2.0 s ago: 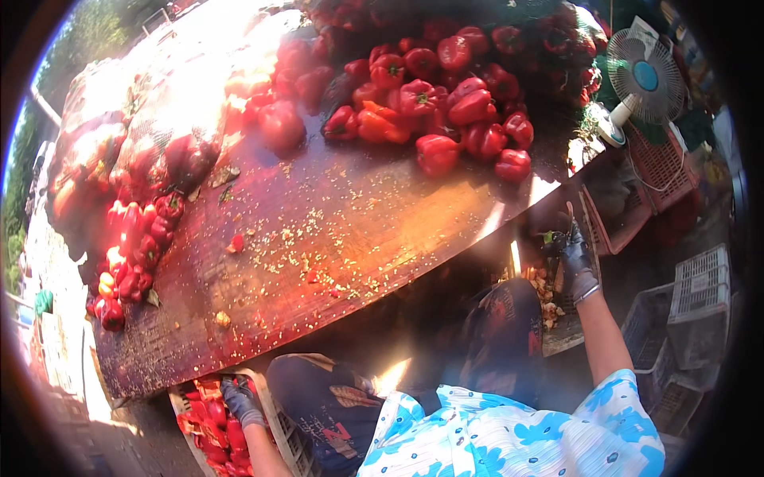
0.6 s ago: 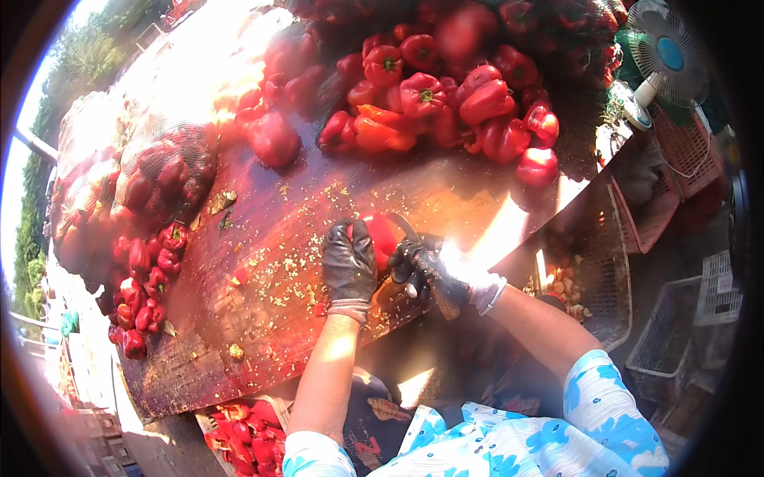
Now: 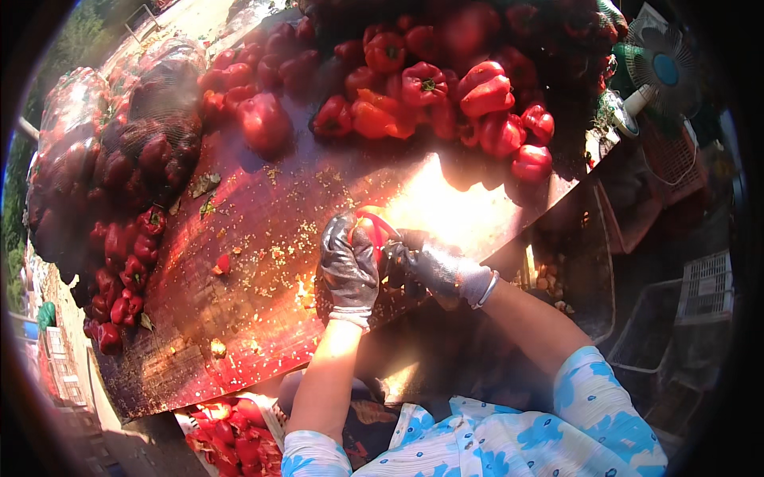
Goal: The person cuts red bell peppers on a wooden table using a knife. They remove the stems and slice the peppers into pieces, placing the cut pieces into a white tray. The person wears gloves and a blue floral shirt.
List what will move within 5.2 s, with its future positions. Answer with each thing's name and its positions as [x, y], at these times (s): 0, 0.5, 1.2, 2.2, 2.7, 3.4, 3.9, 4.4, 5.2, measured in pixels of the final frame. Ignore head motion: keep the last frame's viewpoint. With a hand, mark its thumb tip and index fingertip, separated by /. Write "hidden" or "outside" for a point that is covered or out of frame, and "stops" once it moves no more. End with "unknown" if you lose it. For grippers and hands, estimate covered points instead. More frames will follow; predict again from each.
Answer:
curved knife: [387, 229] [407, 203] [366, 208] [327, 224] [321, 215] [332, 183] [539, 200] [587, 243] [380, 114]
red bell pepper: [371, 233] [368, 237] [368, 245] [332, 243] [327, 240] [342, 243] [240, 313] [216, 406] hidden
orange-red bell pepper: [382, 116] [382, 116] [382, 116] [382, 116] [382, 116] [382, 116] [382, 116] [382, 116] [363, 124]
left hand: [354, 234]/[348, 220] [349, 225]/[339, 209] [378, 262]/[355, 234] [340, 250]/[310, 217] [330, 242]/[310, 217] [347, 242]/[323, 219] [212, 343]/[183, 324] [186, 409]/[169, 407] [365, 143]/[350, 137]
right hand: [392, 257]/[389, 269] [406, 248]/[404, 241] [375, 232]/[366, 208] [340, 254]/[321, 216] [332, 249]/[324, 221] [321, 208]/[332, 216] [530, 207]/[516, 200] [570, 249]/[560, 240] [377, 144]/[377, 147]

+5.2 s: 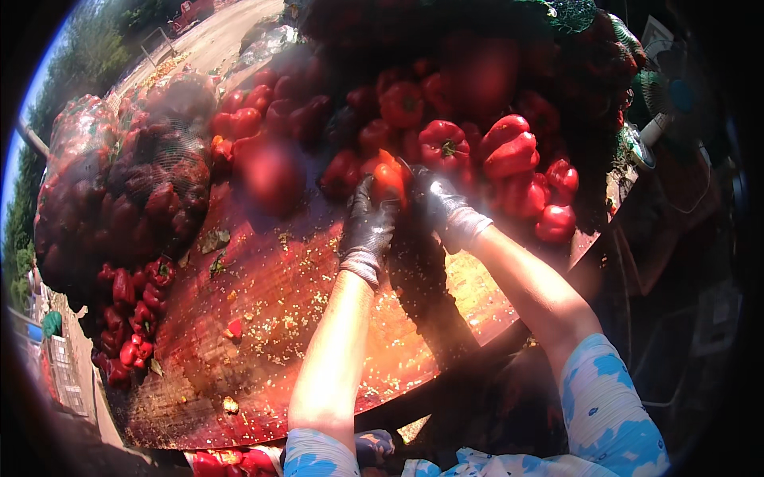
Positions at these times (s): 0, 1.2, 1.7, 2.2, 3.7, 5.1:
curved knife: [406, 168] [458, 279] [452, 267] [412, 300] [423, 266] [392, 273]
orange-red bell pepper: [388, 180] [398, 191] [399, 185] [389, 301] [403, 290] [394, 316]
left hand: [390, 199]/[374, 190] [251, 333]/[229, 317] [396, 187]/[373, 169] [380, 303]/[343, 276] [412, 299]/[391, 261] [411, 332]/[390, 292]
right hand: [403, 202]/[402, 204] [452, 292]/[431, 284] [458, 287]/[439, 288] [417, 329]/[409, 325] [415, 300]/[426, 262] [409, 293]/[406, 275]

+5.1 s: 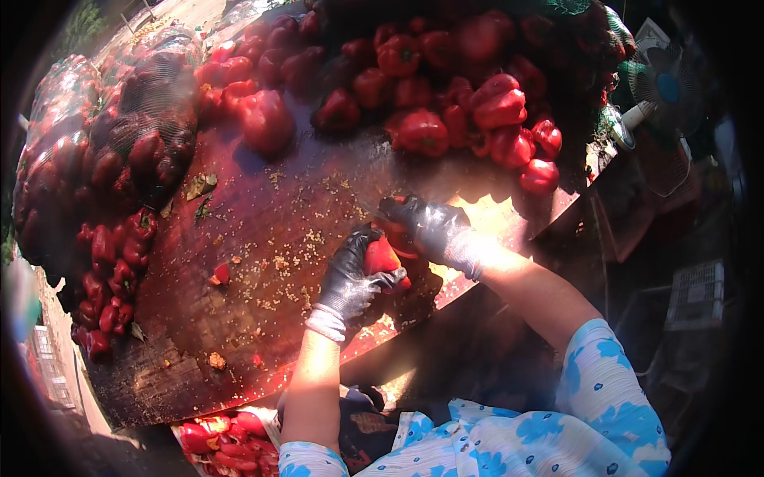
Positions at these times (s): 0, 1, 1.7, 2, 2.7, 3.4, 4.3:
curved knife: [377, 215] [376, 204] [390, 175] [476, 173] [417, 202] [356, 233] hidden
orange-red bell pepper: [384, 253] [390, 249] [392, 250] [395, 251] [372, 268] [367, 266] [366, 274]
pepper stem and core: hidden hidden [396, 210] [464, 196] hidden hidden hidden
left hand: [397, 275]/[376, 234] [409, 262]/[382, 232] [404, 274]/[382, 237] [397, 274]/[381, 234] [337, 244]/[337, 234] [345, 238]/[346, 232] [339, 237]/[342, 236]
right hand: [395, 234]/[391, 217] [402, 234]/[390, 219] [393, 220]/[395, 206] [460, 206]/[455, 198] [393, 266]/[381, 232] [369, 255]/[361, 240] [365, 246]/[364, 233]

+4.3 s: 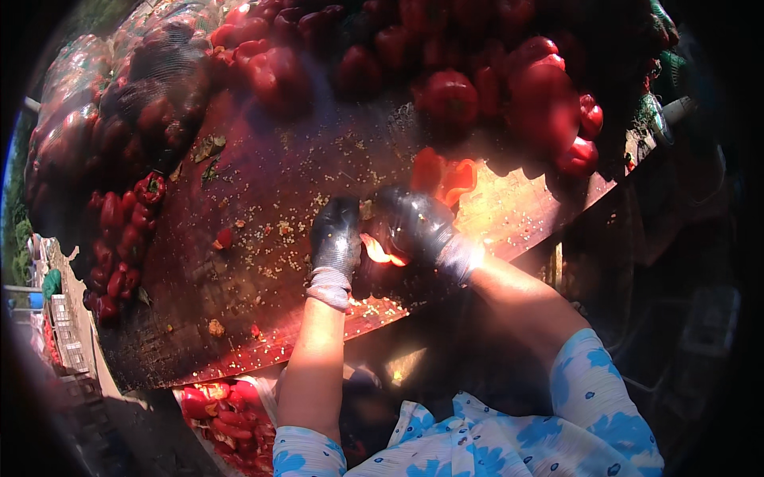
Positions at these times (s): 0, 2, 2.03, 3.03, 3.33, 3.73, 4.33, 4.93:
curved knife: hidden [406, 275] [403, 275] [648, 290] [604, 256] [505, 132] [430, 186] [452, 192]
orange-red bell pepper: [380, 246] [193, 385] [193, 385] [204, 375] hidden hidden hidden hidden
red bell pepper: [449, 99] [449, 99] [449, 99] [449, 99] [449, 99] [449, 99] [410, 169] [412, 200]
left hand: [354, 203]/[358, 201] [205, 382]/[186, 379] [204, 381]/[188, 378] [230, 361]/[214, 360] [221, 365]/[219, 364] [409, 92]/[393, 89] [420, 155]/[418, 134] [402, 194]/[390, 183]
right hand: [380, 214]/[381, 200] [403, 292]/[391, 278] [401, 293]/[388, 280] [624, 307]/[612, 299] [588, 279]/[588, 263] [492, 155]/[486, 139] [423, 216]/[406, 207] [453, 225]/[440, 224]

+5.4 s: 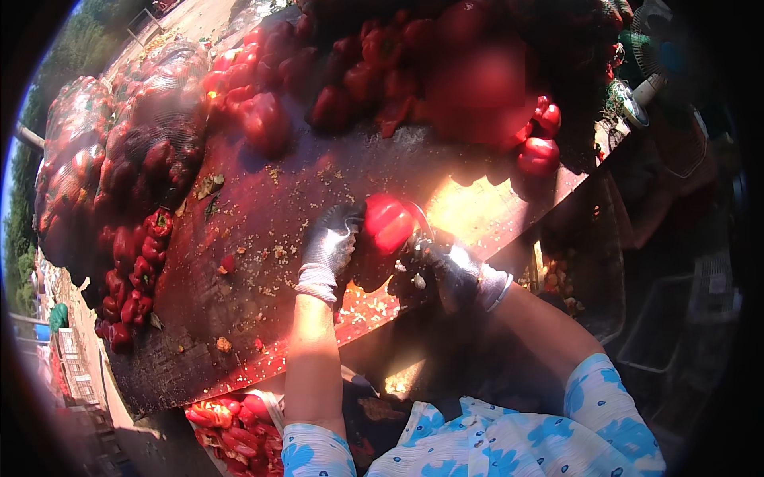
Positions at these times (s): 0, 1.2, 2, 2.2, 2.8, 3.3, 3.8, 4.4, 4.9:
curved knife: [421, 222] [422, 234] [401, 231] [406, 237] [396, 207] [366, 212] [385, 205] hidden hidden
red bell pepper: [390, 223] [375, 242] [377, 245] [382, 241] [386, 224] [365, 226] [363, 244] [360, 253] [332, 266]
left hand: [355, 209]/[360, 203] [380, 231]/[363, 215] [380, 235]/[365, 226] [373, 229]/[362, 225] [387, 247]/[360, 206] [375, 252]/[355, 214] [370, 265]/[346, 237] [361, 262]/[328, 229] [351, 260]/[334, 239]
right hand: [410, 249]/[400, 252] [423, 261]/[411, 264] [402, 251]/[403, 260] [412, 266]/[412, 268] [396, 239]/[401, 206] [369, 247]/[361, 205] [377, 239]/[370, 216] [398, 234]/[394, 200] [355, 275]/[336, 236]

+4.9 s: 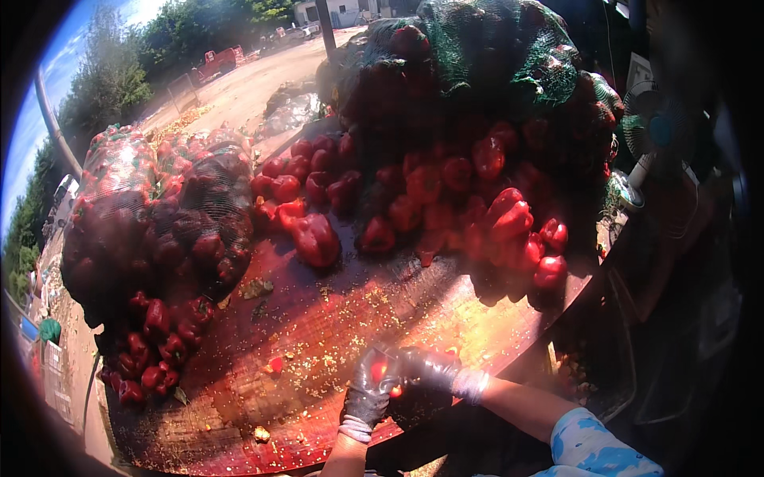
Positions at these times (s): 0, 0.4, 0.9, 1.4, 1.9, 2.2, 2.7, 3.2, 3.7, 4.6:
curved knife: hidden hidden hidden hidden [400, 306] [466, 280] [519, 310] [597, 331] [590, 291] [464, 330]
red bell pepper: [384, 373] [386, 361] [388, 362] [383, 369] [400, 365] [325, 402] outside hidden hidden hidden
red bell pepper: [549, 272] [549, 272] [549, 272] [549, 272] [549, 272] [549, 272] [549, 272] [549, 272] [549, 272] [451, 347]
pepper stem and core: hidden hidden hidden hidden [394, 323] [459, 297] [511, 317] [587, 335] hidden hidden
left hand: [397, 369]/[381, 350] [384, 349]/[380, 349] [381, 343]/[380, 345] [380, 348]/[377, 350] [399, 363]/[380, 352] [306, 411]/[300, 400] outside outside [271, 446]/[268, 436] [446, 343]/[434, 332]
right hand: [401, 381]/[386, 349] [389, 355]/[388, 346] [387, 364]/[384, 351] [385, 356]/[384, 335] [404, 330]/[398, 314] [467, 316]/[457, 298] [527, 315]/[512, 303] [597, 334]/[583, 337] [581, 302]/[579, 295] [462, 346]/[445, 331]

